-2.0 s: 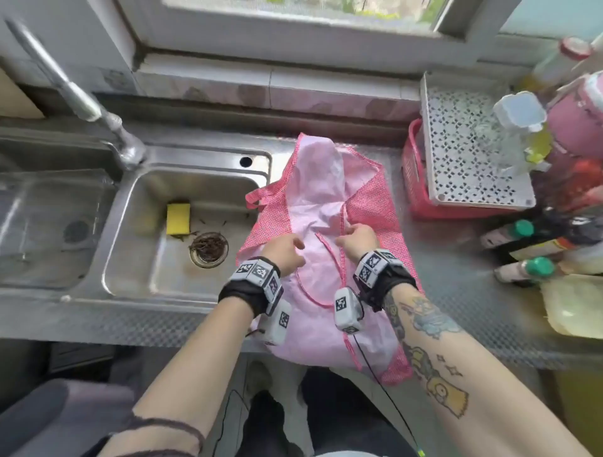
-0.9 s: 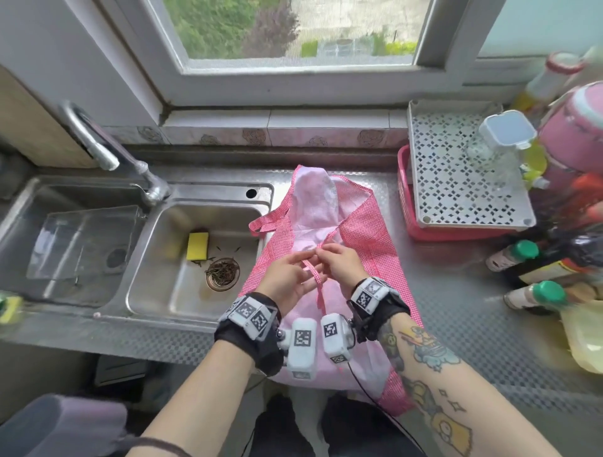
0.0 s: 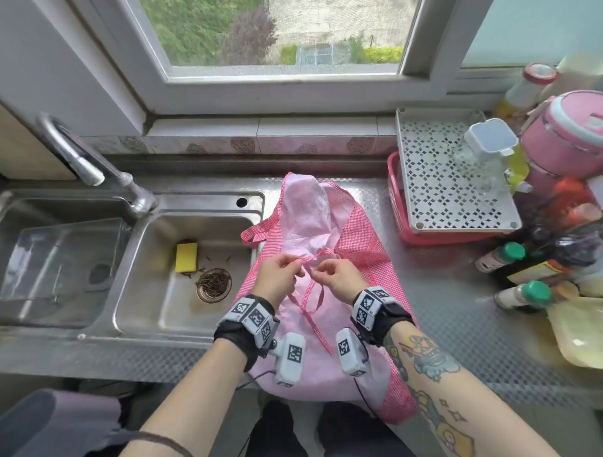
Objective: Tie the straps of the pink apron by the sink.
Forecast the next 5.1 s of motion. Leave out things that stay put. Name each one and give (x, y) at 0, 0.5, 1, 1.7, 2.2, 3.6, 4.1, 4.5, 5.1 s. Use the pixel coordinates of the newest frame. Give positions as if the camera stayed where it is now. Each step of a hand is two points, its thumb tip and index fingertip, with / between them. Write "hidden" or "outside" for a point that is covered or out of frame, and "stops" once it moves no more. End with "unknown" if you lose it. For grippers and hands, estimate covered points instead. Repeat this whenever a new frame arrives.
pink checkered apron: (316, 297) (316, 293) (320, 289) (324, 288) (320, 290) (325, 291) (325, 292) stops
left hand: (297, 266)/(304, 264) (307, 272)/(307, 273) (319, 278)/(320, 278) (280, 270)/(267, 263) (289, 296)/(283, 286) (311, 237)/(307, 223) (318, 242)/(305, 241) (315, 252)/(315, 258) (317, 253)/(302, 250)
right hand: (309, 272)/(312, 279) (305, 257)/(308, 248) (331, 264)/(343, 248) (395, 246)/(388, 250) (341, 274)/(355, 261) (321, 247)/(308, 234) (319, 235)/(322, 241) (320, 238)/(317, 241) (317, 252)/(324, 267)

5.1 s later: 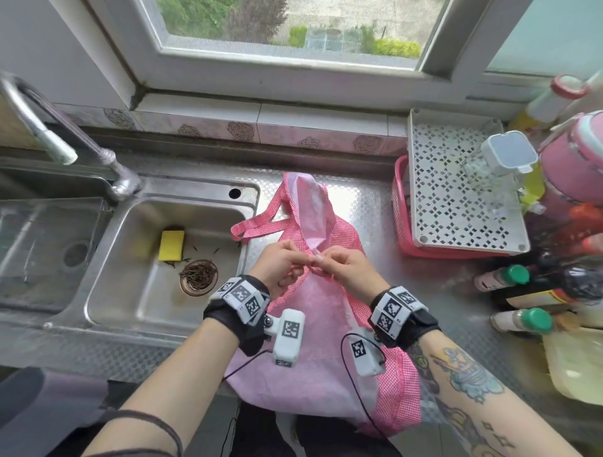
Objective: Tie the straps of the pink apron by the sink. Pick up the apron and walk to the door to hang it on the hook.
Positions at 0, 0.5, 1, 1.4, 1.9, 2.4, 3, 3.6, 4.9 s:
pink checkered apron: (322, 303) (319, 302) (314, 303) (308, 296) (298, 306) (267, 356) hidden hidden hidden
left hand: (312, 261)/(296, 256) (286, 265)/(278, 259) (256, 262)/(261, 258) (220, 268)/(225, 266) (216, 268)/(222, 267) (330, 257)/(312, 181) unknown
right hand: (313, 259)/(318, 276) (342, 264)/(350, 272) (265, 246)/(263, 234) (260, 241)/(263, 235) (246, 218)/(256, 226) (306, 172)/(288, 153) unknown

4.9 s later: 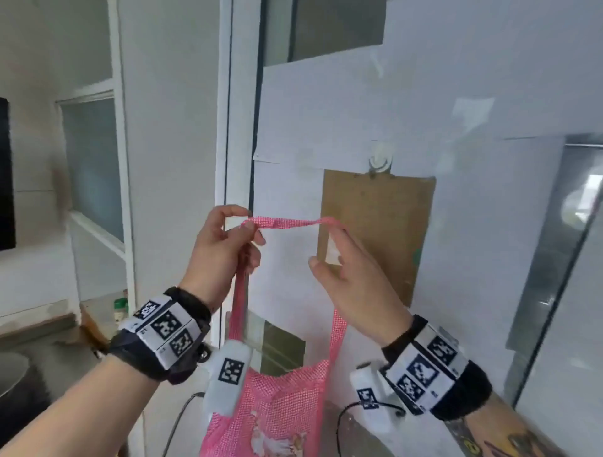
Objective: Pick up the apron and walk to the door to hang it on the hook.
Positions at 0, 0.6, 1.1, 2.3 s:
pink checkered apron: (273, 419) (346, 322) (314, 342) (308, 391)
left hand: (249, 227)/(249, 218) (345, 176)/(351, 164) (335, 212)/(344, 201) (340, 261)/(338, 263)
right hand: (310, 254)/(313, 219) (374, 164)/(374, 152) (368, 212)/(374, 193) (369, 265)/(373, 278)

